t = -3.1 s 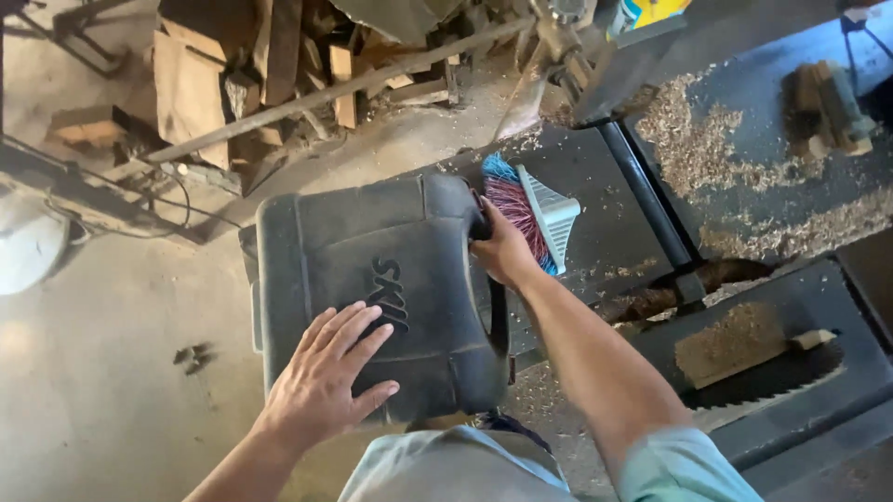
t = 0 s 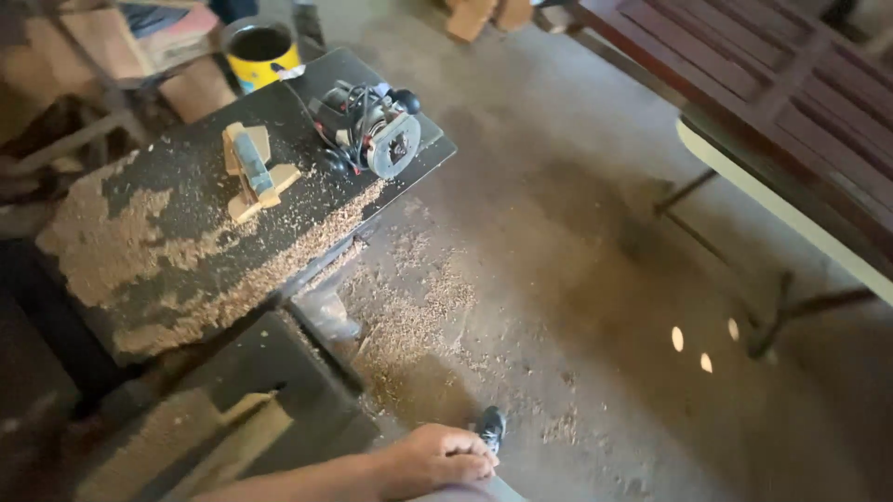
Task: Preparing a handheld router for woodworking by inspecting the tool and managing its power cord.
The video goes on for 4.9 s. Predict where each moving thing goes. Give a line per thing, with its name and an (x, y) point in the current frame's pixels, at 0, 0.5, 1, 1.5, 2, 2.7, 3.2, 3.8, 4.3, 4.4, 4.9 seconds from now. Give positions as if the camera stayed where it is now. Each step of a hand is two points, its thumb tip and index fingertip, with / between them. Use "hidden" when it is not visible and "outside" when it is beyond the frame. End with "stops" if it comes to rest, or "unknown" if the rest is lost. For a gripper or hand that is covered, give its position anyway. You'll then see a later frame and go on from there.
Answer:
handheld plunge router: (368, 128) (368, 128) (368, 128) (368, 128) (365, 121) (332, 74) (330, 69) (326, 66) (326, 57) stops
black power cord with plug and tag: (356, 119) (356, 119) (356, 119) (356, 119) (356, 119) (356, 119) (283, 77) (327, 123) (396, 156) (402, 154) (395, 81)
left hand: (486, 464)/(489, 471) (518, 321)/(516, 320) (386, 123)/(373, 138) (384, 116)/(368, 136) (376, 103)/(380, 126) (294, 24)/(303, 63) (288, 58)/(282, 64) (356, 69)/(352, 61) (404, 62)/(405, 60) (403, 57)/(407, 58) (377, 44)/(377, 35)

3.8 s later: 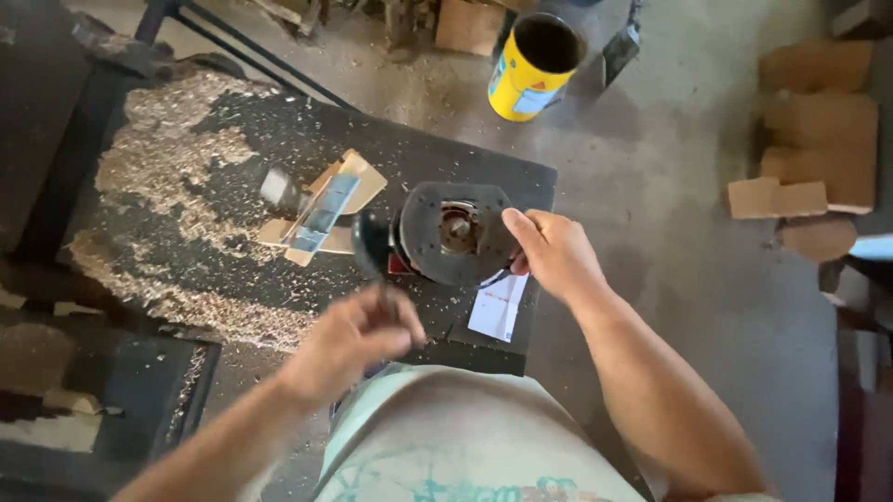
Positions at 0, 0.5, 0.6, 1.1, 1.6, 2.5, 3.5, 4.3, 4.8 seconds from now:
black power cord with plug and tag: (380, 286) (430, 354) (439, 357) (493, 323) (454, 360) (407, 301) (513, 379) (483, 349) (468, 338)
left hand: (404, 339)/(413, 325) (480, 374)/(484, 371) (481, 373)/(489, 373) (451, 354)/(469, 338) (391, 347)/(410, 357) (400, 341)/(434, 338) (426, 351)/(431, 337) (469, 384)/(495, 383) (432, 365)/(444, 353)
right hand: (508, 212)/(522, 255) (504, 347)/(489, 342) (516, 327)/(507, 324) (591, 221)/(577, 201) (505, 339)/(466, 309) (551, 275)/(531, 271) (627, 341)/(567, 306) (541, 277)/(531, 277) (562, 193)/(539, 189)

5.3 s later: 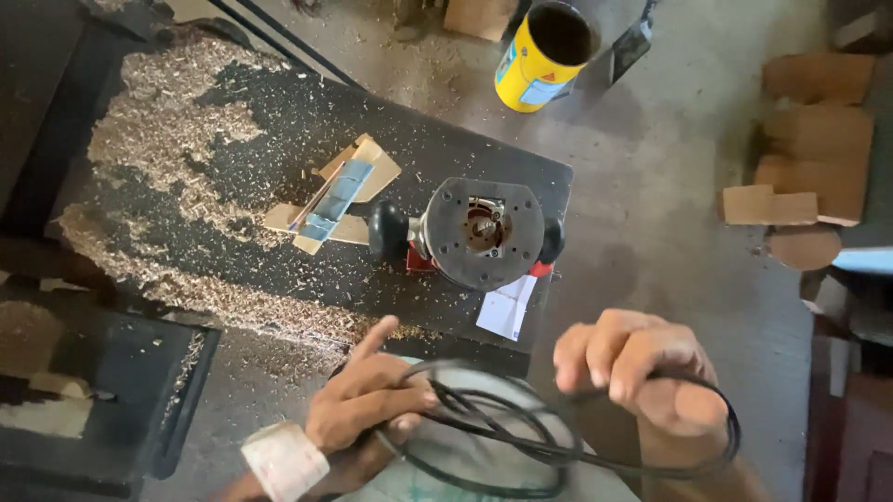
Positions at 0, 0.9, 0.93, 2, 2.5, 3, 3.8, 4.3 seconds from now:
black power cord with plug and tag: (509, 425) (575, 397) (578, 387) (432, 399) (525, 453) (568, 429) (592, 446) outside
left hand: (413, 420)/(433, 399) (501, 389)/(516, 384) (488, 379)/(508, 383) (308, 414)/(314, 404) (405, 400)/(418, 364) (587, 478)/(610, 442) (632, 485)/(636, 464) outside
right hand: (713, 405)/(618, 400) (751, 366)/(739, 383) (746, 348)/(737, 367) outside/(729, 407) unknown

